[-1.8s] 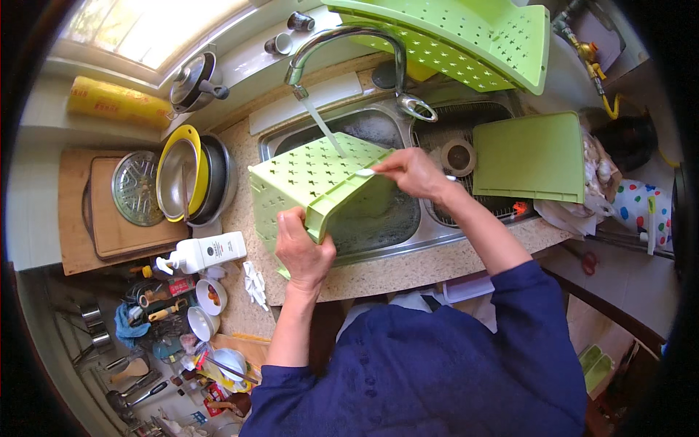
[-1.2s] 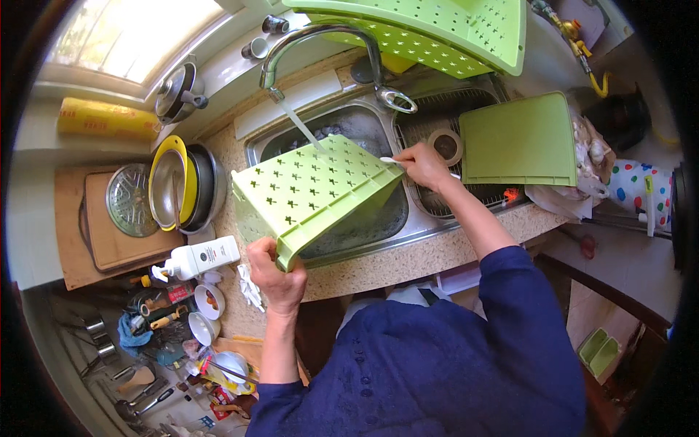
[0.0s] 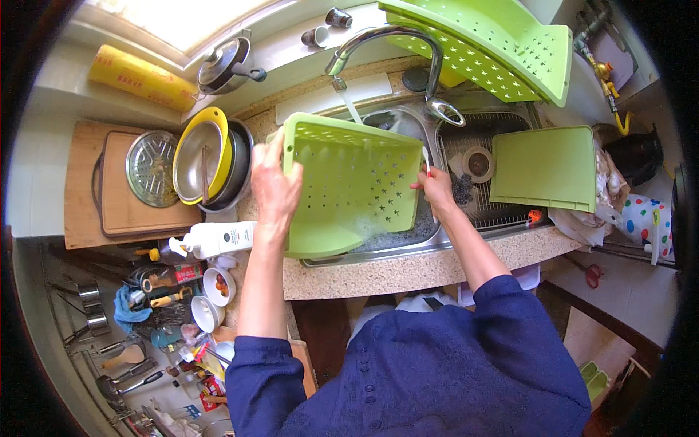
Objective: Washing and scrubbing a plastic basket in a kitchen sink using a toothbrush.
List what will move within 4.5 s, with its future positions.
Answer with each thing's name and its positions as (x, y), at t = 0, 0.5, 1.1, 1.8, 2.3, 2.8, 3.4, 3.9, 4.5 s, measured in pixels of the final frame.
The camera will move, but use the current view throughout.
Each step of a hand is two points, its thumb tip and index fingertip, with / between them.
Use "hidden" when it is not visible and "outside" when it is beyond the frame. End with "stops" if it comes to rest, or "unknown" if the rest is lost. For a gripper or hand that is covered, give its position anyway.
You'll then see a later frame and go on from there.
green perforated plastic basket: (349, 186) (342, 164) (297, 185) (348, 178) (360, 159) (379, 158) (385, 186) (421, 185) (443, 169)
white and red toothbrush: (427, 175) (438, 178) (370, 130) (437, 128) (407, 133) (454, 180) (476, 162) hidden hidden
left hand: (292, 162)/(283, 129) (298, 188)/(285, 154) (355, 234)/(328, 205) (266, 148)/(253, 121) (272, 203)/(257, 199) (296, 204)/(314, 191) (316, 239)/(337, 217) (395, 258)/(404, 229) (344, 161)/(361, 160)
right hand: (419, 172)/(414, 170) (427, 168)/(424, 159) (359, 134)/(356, 132) (421, 139)/(421, 133) (407, 144)/(408, 127) (444, 176)/(444, 162) (464, 138)/(461, 161) (507, 153)/(495, 153) (530, 155)/(515, 150)

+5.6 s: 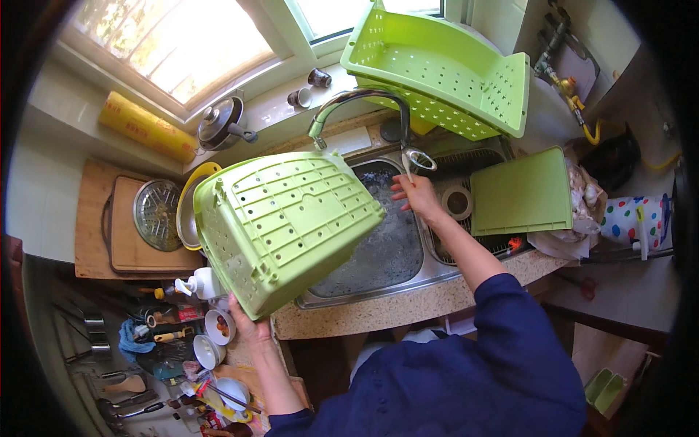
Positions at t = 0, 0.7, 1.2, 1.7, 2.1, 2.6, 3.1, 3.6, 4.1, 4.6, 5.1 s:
green perforated plastic basket: (284, 227) (278, 221) (282, 240) (279, 246) (286, 236) (299, 224) (304, 222) (329, 201) (338, 186) (363, 179) (371, 179)
white and red toothbrush: (410, 173) (436, 179) (457, 216) stops
left hand: (229, 294)/(237, 277) (228, 287)/(238, 271) (224, 300)/(235, 284) (219, 312)/(226, 291) (232, 315)/(236, 293) (260, 324)/(246, 282) (326, 318)/(301, 292) (340, 301)/(332, 290) (334, 247)/(327, 239) (385, 204)/(375, 205) (311, 226)/(281, 213)
right hand: (399, 176)/(393, 180) (434, 185)/(433, 173) (433, 218)/(441, 193) (410, 216)/(414, 202) (372, 223)/(362, 230) (368, 234)/(355, 242) (365, 244)/(348, 252) (377, 243)/(361, 247) (403, 274)/(422, 231) (417, 246)/(426, 230) (428, 240)/(436, 221)

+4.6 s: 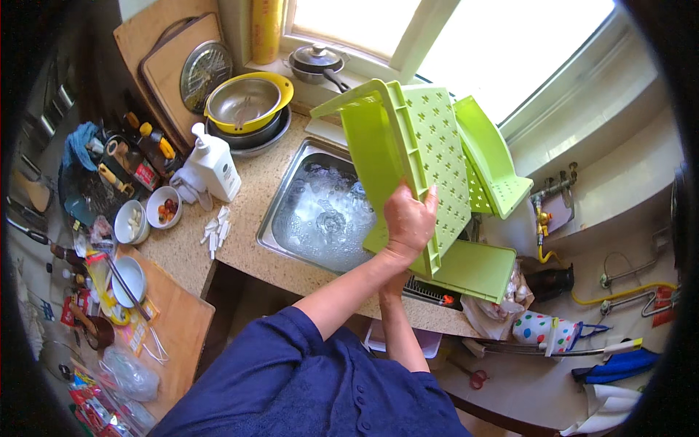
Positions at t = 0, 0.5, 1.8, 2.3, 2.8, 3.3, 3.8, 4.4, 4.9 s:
green perforated plastic basket: (399, 175) (406, 178) (397, 185) (394, 186) (335, 173) (322, 198) (316, 209) (309, 208) (306, 208)
white and red toothbrush: (412, 258) (412, 258) (412, 258) (412, 258) (412, 258) (412, 258) (420, 253) (432, 248) (366, 230)
left hand: (435, 186)/(424, 185) (360, 173)/(332, 151) (354, 128)/(354, 117) (331, 144)/(340, 127) (250, 186)/(254, 167) (254, 213)/(252, 180) (252, 220)/(250, 192) (248, 222)/(245, 194) (245, 214)/(244, 198)
right hand: (384, 254)/(395, 248) (403, 249)/(414, 241) (422, 257)/(435, 248) (445, 237)/(442, 235) (423, 260)/(418, 263) (401, 269)/(406, 272) (409, 262)/(413, 264) (429, 263)/(428, 259) (373, 251)/(366, 236)

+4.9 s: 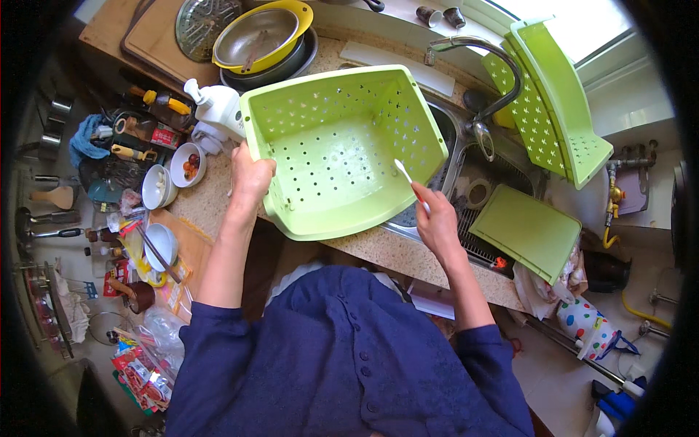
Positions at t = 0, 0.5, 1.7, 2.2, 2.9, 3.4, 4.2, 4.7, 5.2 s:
green perforated plastic basket: (341, 151) (330, 157) (310, 148) (306, 148) (310, 153) (318, 157) (317, 166) stops
white and red toothbrush: (412, 184) (373, 132) (369, 134) (374, 127) (370, 145) (364, 156) (292, 167) (264, 160) (263, 159)
left hand: (266, 164)/(265, 145) (258, 174)/(254, 146) (267, 173)/(251, 133) (267, 174)/(251, 137) (276, 171)/(256, 142) (260, 184)/(251, 150) (252, 195)/(247, 166) stops
right hand: (422, 204)/(415, 185) (381, 148)/(377, 140) (386, 149)/(386, 149) (379, 128)/(377, 134) (379, 151)/(381, 151) (371, 163)/(370, 158) (300, 175)/(297, 167) (280, 179)/(280, 178) (281, 172)/(283, 173)

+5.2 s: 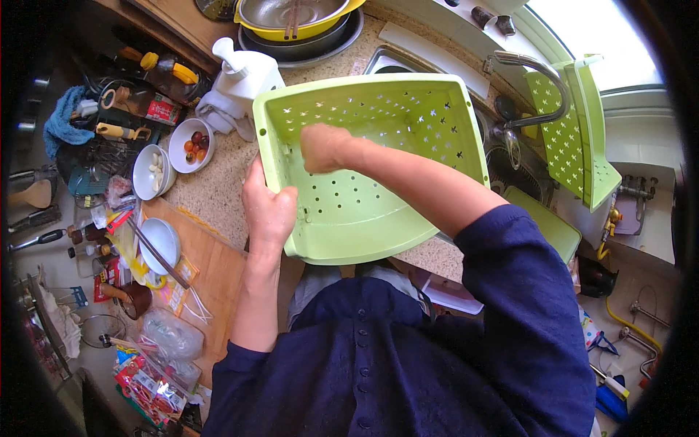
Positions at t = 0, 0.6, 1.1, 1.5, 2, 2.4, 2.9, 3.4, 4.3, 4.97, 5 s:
white and red toothbrush: (292, 146) (290, 144) (301, 135) (322, 162) (314, 222) (304, 220) (310, 223) (321, 225) (430, 191) stops
left hand: (283, 188)/(278, 154) (277, 186)/(275, 157) (275, 182)/(273, 152) (274, 181)/(274, 153) (279, 180)/(276, 152) (283, 176)/(277, 147) (280, 175)/(276, 147) (279, 172)/(276, 148) (281, 174)/(280, 142) (286, 173)/(286, 137) (287, 170)/(285, 134)
right hand: (312, 162)/(313, 162) (313, 156)/(310, 153) (326, 147)/(322, 147) (333, 173)/(322, 166) (331, 228)/(331, 226) (315, 229)/(318, 234) (332, 231)/(332, 232) (343, 240)/(341, 232) (440, 209)/(440, 206) (436, 221)/(436, 216) (432, 216)/(432, 211)

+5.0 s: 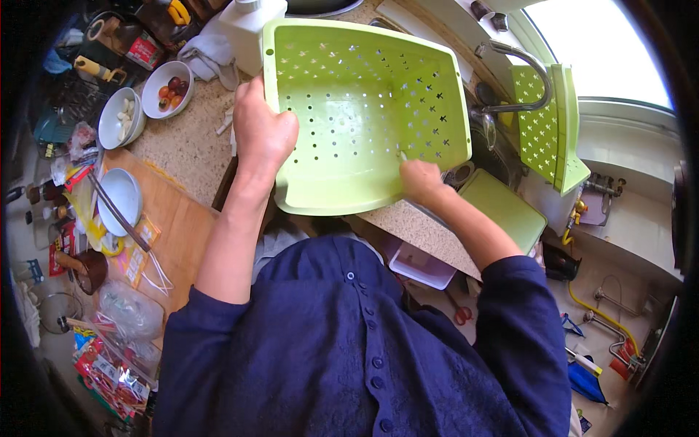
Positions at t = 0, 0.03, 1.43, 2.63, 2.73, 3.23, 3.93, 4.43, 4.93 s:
green perforated plastic basket: (363, 115) (363, 113) (367, 113) (368, 116) (368, 116) (367, 115) (368, 117) (369, 119) (376, 123)
white and red toothbrush: (404, 160) (404, 156) (415, 163) (411, 159) (407, 158) (412, 173) (409, 169) (410, 173) (387, 189)
left hand: (278, 112)/(283, 76) (279, 109)/(283, 72) (283, 107)/(285, 73) (278, 111)/(279, 82) (281, 111)/(282, 80) (283, 111)/(285, 74) (291, 108)/(289, 77) (298, 105)/(293, 78) (302, 104)/(300, 71)
right hand: (412, 187)/(411, 182) (409, 181)/(408, 177) (414, 158)/(412, 163) (414, 170)/(411, 169) (412, 173)/(412, 172) (413, 174)/(409, 175) (419, 188)/(418, 185) (408, 185)/(410, 191) (389, 182)/(385, 188)

